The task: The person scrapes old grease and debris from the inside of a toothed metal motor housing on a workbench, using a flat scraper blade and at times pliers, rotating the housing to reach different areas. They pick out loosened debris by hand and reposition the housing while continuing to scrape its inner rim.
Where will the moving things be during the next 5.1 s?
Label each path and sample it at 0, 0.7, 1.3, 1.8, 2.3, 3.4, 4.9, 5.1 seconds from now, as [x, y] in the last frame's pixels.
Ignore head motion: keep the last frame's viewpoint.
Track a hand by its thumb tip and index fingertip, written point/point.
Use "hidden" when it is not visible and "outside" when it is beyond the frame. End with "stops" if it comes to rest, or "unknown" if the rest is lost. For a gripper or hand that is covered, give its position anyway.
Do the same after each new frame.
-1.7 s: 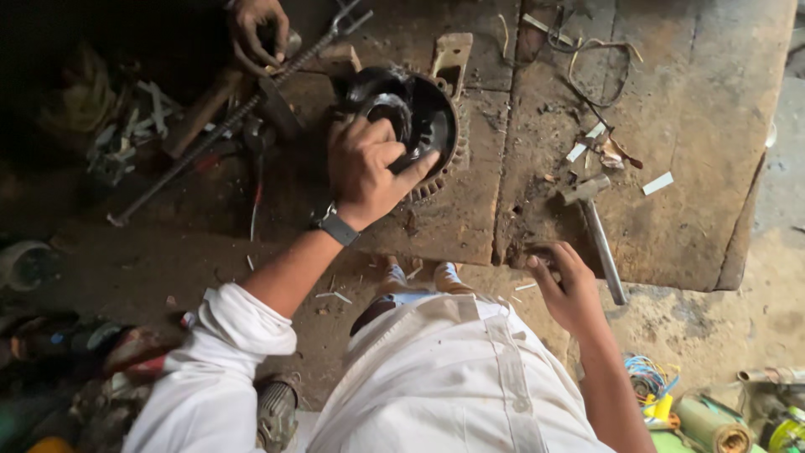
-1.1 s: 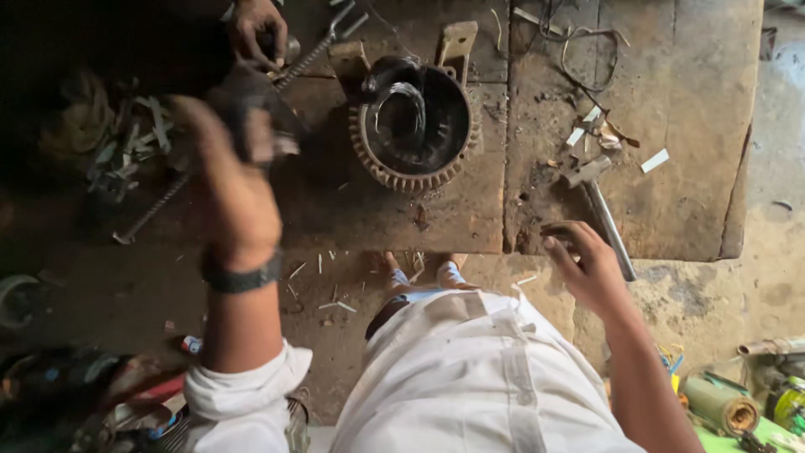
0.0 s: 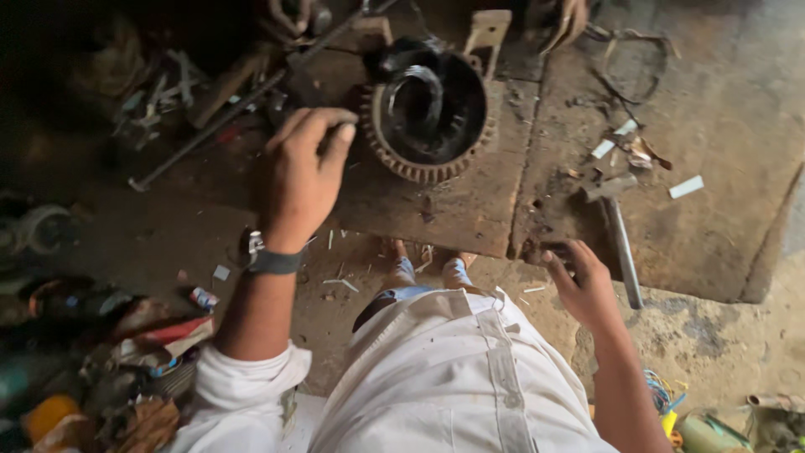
red-handled cutting pliers: [262, 126] [262, 126] [262, 126] [262, 126] [258, 119] [481, 229] [474, 142] [464, 150]
dark shiny wire coil bundle: [415, 94] [408, 113] [397, 111] [397, 111] [397, 111] hidden [418, 111] [419, 110]
left hand: [349, 129]/[348, 116] [452, 138]/[434, 128] [401, 176]/[376, 182] [300, 195]/[280, 200] [299, 130]/[253, 92] [437, 231]/[455, 153] [409, 109]/[403, 103] [408, 110]/[398, 107]
right hand: [544, 259]/[549, 250] [529, 246]/[530, 237] [541, 241]/[551, 235] [558, 229]/[559, 217] [568, 232]/[532, 221] [464, 285]/[474, 256] [502, 180]/[499, 150] [502, 190]/[481, 107]

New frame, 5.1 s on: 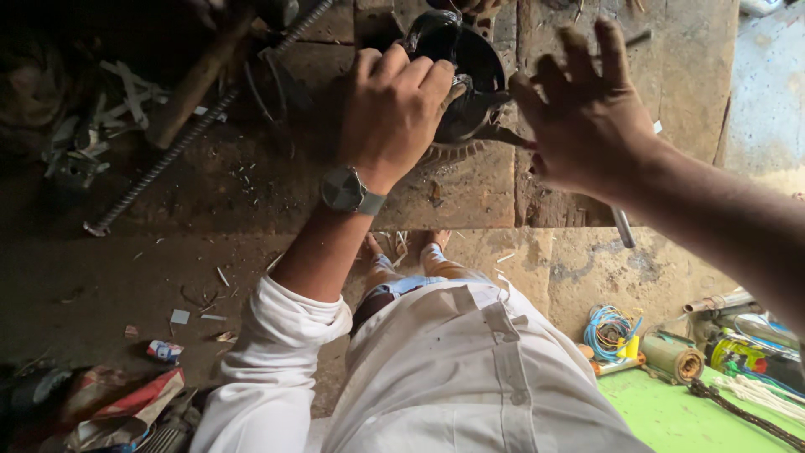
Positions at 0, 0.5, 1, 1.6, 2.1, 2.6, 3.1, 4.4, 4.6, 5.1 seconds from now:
red-handled cutting pliers: [506, 116] [504, 121] [592, 140] [562, 156] [524, 116] [511, 132] [591, 169] [599, 176] [580, 135] [502, 27]
dark shiny wire coil bundle: [455, 83] [456, 82] [460, 71] [481, 72] [480, 87] [479, 75] outside hidden hidden hidden
dark wire coil with loose strand: [436, 28] [436, 28] [436, 28] [436, 28] [436, 28] [436, 28] [436, 28] [443, 56] [444, 62] [442, 81]
left hand: [451, 83]/[440, 80] [462, 83]/[444, 78] [470, 79]/[455, 79] [495, 72]/[472, 74] [488, 78]/[477, 87] [486, 65]/[478, 61] outside [446, 55]/[434, 56] [438, 61]/[433, 62] [438, 94]/[437, 82]
right hand: [539, 150]/[517, 71] [535, 154]/[534, 82] [586, 178]/[583, 170] [571, 188]/[560, 157] [554, 161]/[497, 111] [519, 154]/[538, 135] [589, 196]/[590, 181] [591, 207]/[592, 193] [581, 177]/[589, 157] [541, 31]/[554, 42]

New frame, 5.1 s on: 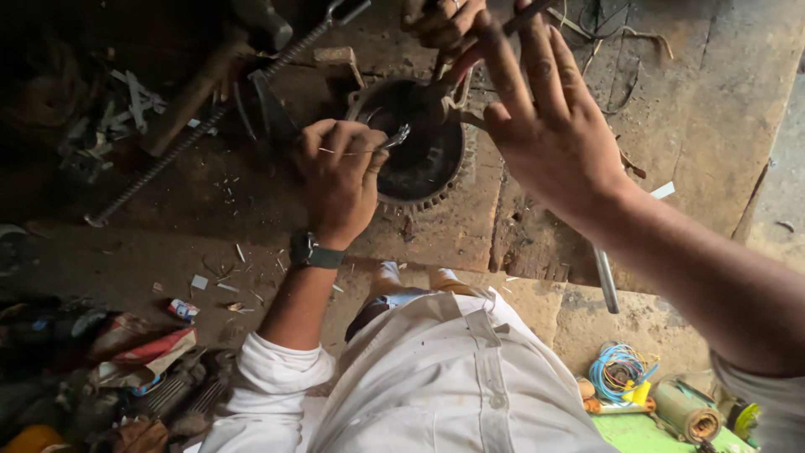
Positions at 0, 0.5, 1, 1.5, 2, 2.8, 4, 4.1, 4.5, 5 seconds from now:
red-handled cutting pliers: [459, 91] [454, 90] [457, 99] [463, 103] [461, 107] [502, 141] [461, 238] [458, 238] [475, 254] [508, 196]
dark wire coil with loose strand: [392, 138] [394, 133] [387, 136] [380, 142] [370, 152] [385, 170] [364, 228] [350, 225] [310, 195] hidden
left hand: [387, 151]/[383, 141] [393, 157]/[393, 139] [387, 157]/[387, 139] [386, 153]/[383, 138] [380, 148]/[378, 141] [396, 135]/[392, 119] [387, 205]/[382, 194] [373, 205]/[369, 195] [289, 180]/[303, 171] [291, 110]/[258, 59]
right hand: [497, 101]/[513, 112] [479, 91]/[469, 79] [529, 103]/[505, 14] [542, 138]/[532, 25] [519, 132]/[542, 69] [546, 172]/[562, 151] [478, 283]/[483, 270] [468, 292]/[476, 283] [488, 318]/[497, 302] [496, 232]/[522, 223]

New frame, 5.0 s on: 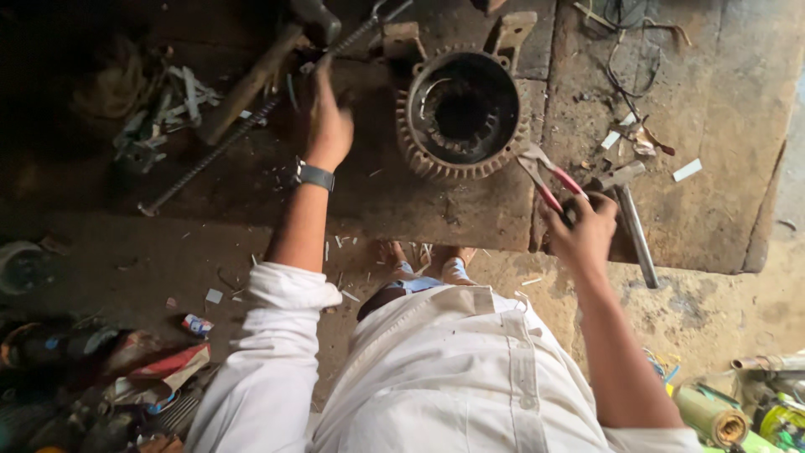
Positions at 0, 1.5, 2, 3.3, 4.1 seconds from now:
toothed metal motor housing: [462, 111] [462, 111] [464, 116] [418, 103] [421, 98]
flat metal scraper blade: hidden [610, 157] [594, 200] [447, 132] [442, 120]
left hand: [356, 91]/[330, 43] [421, 79]/[400, 38] [435, 76]/[424, 56] [413, 191]/[414, 153] [425, 190]/[445, 167]
right hand: [541, 208]/[565, 199] [619, 223]/[608, 229] [609, 264]/[607, 268] [463, 167]/[459, 188] [461, 162]/[496, 117]

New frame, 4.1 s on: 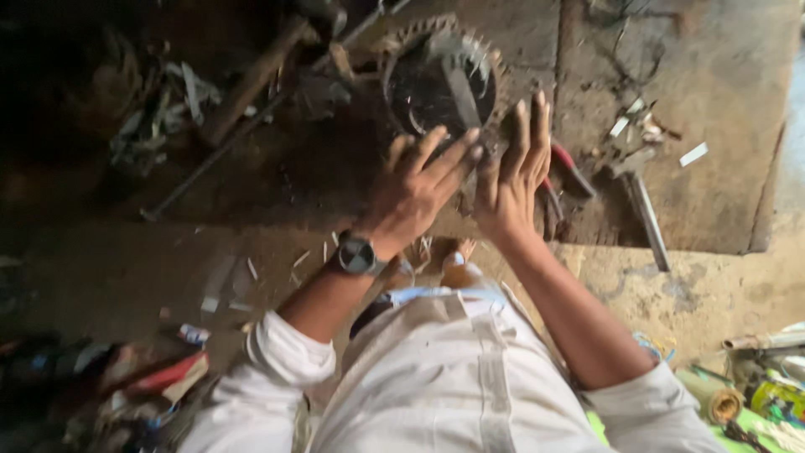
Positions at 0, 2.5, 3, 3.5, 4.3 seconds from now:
toothed metal motor housing: [440, 86] [470, 125] [470, 120] [465, 117] [472, 121]
flat metal scraper blade: [465, 107] [562, 127] [495, 129] [491, 123] [494, 139]
left hand: [448, 179]/[469, 155] [427, 17]/[423, 3] [409, 66]/[391, 40] [530, 198]/[544, 170] [460, 213]/[457, 196]
right hand: [485, 149]/[522, 102] [591, 177]/[585, 182] [539, 142]/[546, 159] [542, 121]/[554, 132] [534, 155]/[525, 164]

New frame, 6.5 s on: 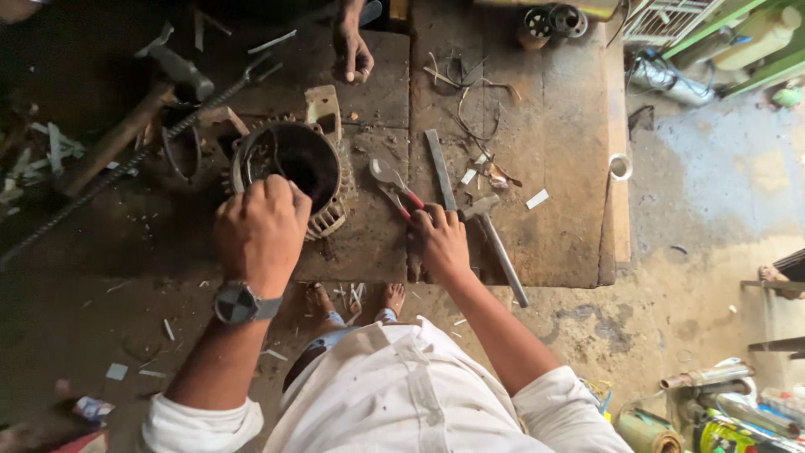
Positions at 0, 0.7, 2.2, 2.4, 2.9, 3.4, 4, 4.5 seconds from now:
toothed metal motor housing: [292, 170] [290, 173] [303, 176] [300, 180] [287, 186] [261, 181] [269, 180] [277, 179]
red-handled cutting pliers: [400, 195] [348, 205] hidden hidden hidden [285, 199] [300, 194] [310, 191]
left hand: [300, 181]/[286, 198] [264, 230]/[234, 251] [263, 157]/[264, 155] [256, 161]/[260, 161] [247, 151]/[250, 153] [220, 156]/[212, 153] [238, 143]/[227, 144] [248, 131]/[235, 136]
right hand: [420, 232]/[415, 205] [307, 140]/[339, 154] [304, 199]/[329, 201] [306, 183]/[330, 184] [281, 183]/[299, 180] [251, 194]/[262, 183] [295, 158]/[307, 153] [312, 158]/[322, 156]

